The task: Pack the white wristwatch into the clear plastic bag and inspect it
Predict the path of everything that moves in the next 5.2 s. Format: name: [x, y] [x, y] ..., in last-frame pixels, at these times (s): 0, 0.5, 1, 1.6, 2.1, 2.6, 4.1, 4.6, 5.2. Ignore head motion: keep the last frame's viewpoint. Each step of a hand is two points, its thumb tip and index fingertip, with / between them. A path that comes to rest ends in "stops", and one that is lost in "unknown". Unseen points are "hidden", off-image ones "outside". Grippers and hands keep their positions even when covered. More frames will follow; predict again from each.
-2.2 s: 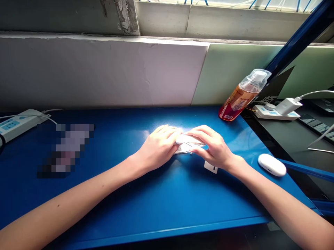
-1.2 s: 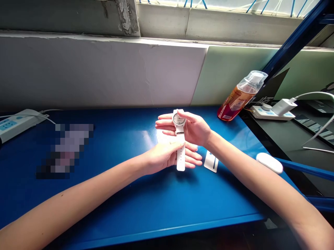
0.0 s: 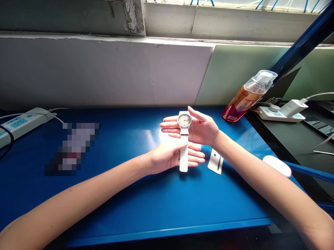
left hand: [190, 141]/[203, 150] [190, 138]/[201, 147] [189, 138]/[200, 147] [188, 139]/[200, 147] [187, 139]/[200, 147] [188, 140]/[201, 148] [195, 147]/[202, 147] [193, 145]/[203, 146] [191, 145]/[202, 146]
right hand: [186, 109]/[166, 121] [185, 108]/[168, 117] [186, 107]/[167, 117] [189, 103]/[167, 118] [190, 104]/[167, 117] [185, 114]/[167, 118] [183, 118]/[169, 115] [195, 102]/[169, 116] [198, 100]/[170, 115]

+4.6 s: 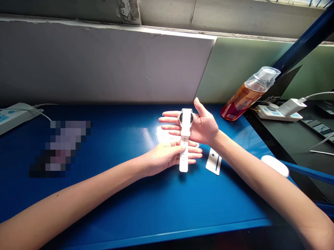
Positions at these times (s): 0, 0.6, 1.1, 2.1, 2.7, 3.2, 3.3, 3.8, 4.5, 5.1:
white wristwatch: [185, 133] [186, 134] [186, 134] [184, 133] [184, 131] [190, 123] [191, 115] [181, 123] [185, 133] [186, 126]
left hand: [191, 146]/[201, 146] [189, 146]/[200, 146] [189, 145]/[200, 146] [187, 144]/[199, 146] [188, 142]/[196, 144] [182, 126]/[195, 138] [180, 122]/[191, 130] [189, 136]/[187, 131] [195, 144]/[199, 147] [191, 133]/[193, 140]
right hand: [193, 100]/[165, 115] [197, 98]/[166, 113] [196, 98]/[167, 113] [196, 97]/[166, 111] [189, 105]/[167, 109] [189, 97]/[181, 104] [190, 98]/[187, 98] [182, 112]/[179, 107] [188, 98]/[168, 111] [195, 92]/[170, 103]

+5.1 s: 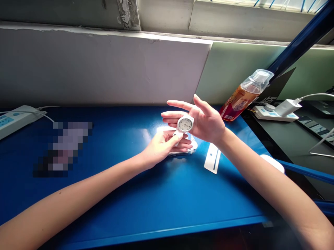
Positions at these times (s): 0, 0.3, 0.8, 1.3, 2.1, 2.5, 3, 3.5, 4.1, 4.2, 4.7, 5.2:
white wristwatch: [184, 126] [182, 123] [184, 138] [189, 141] [192, 137] [191, 137] [190, 139] [189, 140] stops
left hand: [189, 133]/[191, 140] [186, 129]/[185, 133] [178, 139]/[181, 134] [183, 147]/[185, 142] [183, 153]/[179, 133] [181, 148]/[180, 132] [182, 151]/[179, 134] stops
right hand: [192, 94]/[169, 104] [192, 110]/[181, 110] [196, 132]/[189, 129] [190, 143]/[188, 138] [203, 132]/[202, 131] [202, 132]/[200, 130] [198, 136]/[197, 136] [200, 142]/[191, 138] [199, 142]/[191, 140] [197, 143]/[189, 141] [196, 142]/[191, 141] [194, 142]/[190, 136]

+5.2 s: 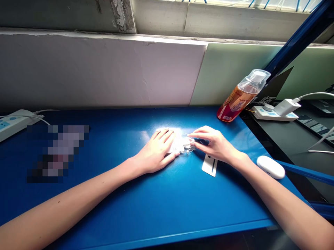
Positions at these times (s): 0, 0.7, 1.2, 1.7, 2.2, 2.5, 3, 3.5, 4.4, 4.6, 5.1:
left hand: [179, 154]/[177, 135] [179, 154]/[177, 136] [180, 154]/[178, 135] [179, 154]/[178, 135] [178, 153]/[178, 135] [178, 154]/[178, 136] [176, 152]/[170, 134] [178, 155]/[176, 135] stops
right hand: [192, 144]/[188, 138] [189, 145]/[187, 143] [190, 146]/[185, 146] [190, 149]/[187, 149] [186, 157]/[183, 149] [187, 155]/[184, 147] [186, 159]/[181, 147] [190, 154]/[184, 141] [189, 150]/[184, 142] [189, 153]/[183, 146] [190, 151]/[183, 145]

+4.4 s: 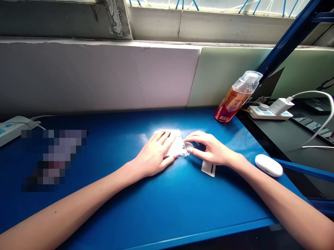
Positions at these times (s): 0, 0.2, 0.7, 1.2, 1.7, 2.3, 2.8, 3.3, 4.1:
right hand: [188, 151]/[183, 144] [187, 155]/[182, 148] [189, 152]/[182, 147] [188, 153]/[180, 147] [182, 163]/[177, 146] [179, 170]/[176, 145] [182, 165]/[176, 142] [190, 148]/[180, 137] [198, 135]/[195, 134]

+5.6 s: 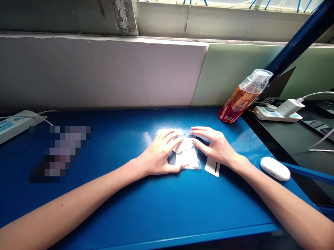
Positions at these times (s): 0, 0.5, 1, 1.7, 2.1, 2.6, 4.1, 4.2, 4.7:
left hand: [183, 167]/[184, 142] [182, 165]/[180, 143] [183, 164]/[181, 137] [183, 165]/[180, 140] [182, 165]/[181, 140] [181, 165]/[180, 138] [181, 168]/[179, 138] [181, 168]/[179, 138] [180, 167]/[177, 136]
right hand: [193, 141]/[188, 135] [192, 164]/[185, 136] [193, 168]/[187, 134] [192, 169]/[187, 133] [192, 169]/[187, 133] [191, 169]/[186, 133] stops

